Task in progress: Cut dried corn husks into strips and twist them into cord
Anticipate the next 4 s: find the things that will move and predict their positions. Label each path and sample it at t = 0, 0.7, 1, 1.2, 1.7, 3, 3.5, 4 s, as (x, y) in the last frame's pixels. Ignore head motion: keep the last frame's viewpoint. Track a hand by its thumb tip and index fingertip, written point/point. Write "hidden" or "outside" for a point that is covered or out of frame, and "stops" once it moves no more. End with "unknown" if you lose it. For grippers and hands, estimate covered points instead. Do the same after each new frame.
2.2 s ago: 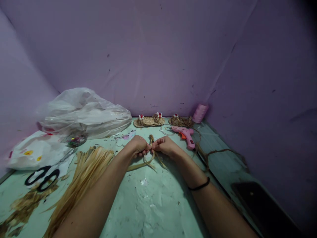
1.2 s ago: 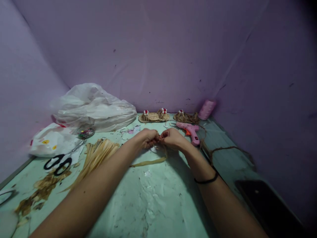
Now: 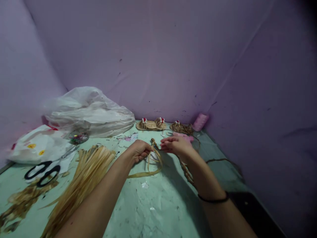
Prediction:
left hand: (154, 149)/(150, 150) (154, 151)/(148, 149) (156, 145)/(156, 147) (155, 145)/(154, 147) (153, 149)/(149, 150) (155, 151)/(151, 151) (151, 153)/(151, 154) unknown
right hand: (164, 144)/(161, 143) (153, 149)/(151, 152) (161, 161)/(157, 166) (183, 195)/(179, 205) (170, 162)/(170, 162) (165, 154)/(162, 152) (153, 152)/(152, 154) (153, 151)/(153, 153)

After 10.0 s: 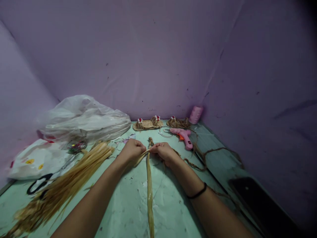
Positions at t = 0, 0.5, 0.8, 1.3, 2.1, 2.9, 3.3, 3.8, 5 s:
dried corn husk strip: (139, 159) (137, 166) (137, 167) (138, 166) (168, 191) (172, 190) (171, 190) (173, 199) hidden
left hand: (145, 150)/(145, 154) (148, 153)/(147, 156) (146, 153)/(147, 155) (145, 154)/(146, 154) (153, 150)/(151, 153) (150, 154)/(147, 154) (149, 154)/(143, 152) (147, 154)/(145, 153) (146, 157)/(146, 159)
right hand: (151, 152)/(151, 152) (151, 152)/(150, 152) (151, 152)/(150, 152) (151, 152)/(150, 152) (151, 151)/(150, 152) (152, 153)/(152, 153) (153, 155)/(152, 156) (148, 158)/(148, 160) (151, 155)/(150, 158)

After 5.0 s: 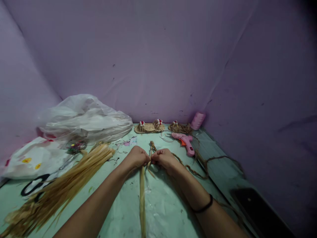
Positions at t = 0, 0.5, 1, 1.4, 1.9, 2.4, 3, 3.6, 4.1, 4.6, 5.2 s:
left hand: (148, 161)/(148, 163) (155, 166)/(154, 167) (152, 160)/(154, 162) (151, 159)/(149, 160) (149, 160)/(145, 159) (148, 161)/(148, 161) (143, 164)/(141, 164) unknown
right hand: (153, 160)/(152, 162) (153, 159)/(153, 159) (151, 159)/(152, 160) (155, 159)/(153, 159) (149, 168)/(147, 170) (150, 160)/(149, 160) (150, 161)/(152, 164) (151, 161)/(150, 160) (149, 160)/(152, 162) (154, 162)/(154, 164) (155, 155)/(155, 159)

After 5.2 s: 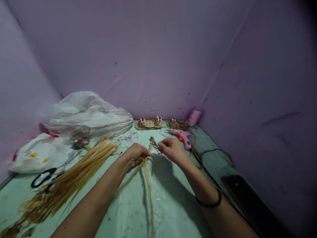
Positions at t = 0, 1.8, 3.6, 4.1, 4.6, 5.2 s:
dried corn husk strip: hidden (126, 145) (171, 174) (173, 173) hidden hidden
right hand: (156, 148)/(156, 153) (132, 131)/(136, 131) (154, 153)/(152, 156) (154, 151)/(152, 154) (152, 156)/(152, 156) (152, 157)/(155, 157)

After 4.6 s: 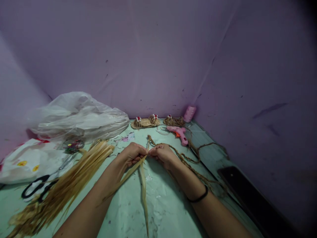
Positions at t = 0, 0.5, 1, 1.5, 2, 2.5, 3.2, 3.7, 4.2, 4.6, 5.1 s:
left hand: (148, 154)/(143, 156) (148, 160)/(147, 161) (147, 150)/(149, 152) (149, 155)/(149, 156) (148, 154)/(149, 156) (149, 155)/(150, 156) (151, 153)/(147, 156) (149, 156)/(147, 156) (157, 160)/(156, 160) (152, 153)/(154, 156) (150, 160)/(151, 161)

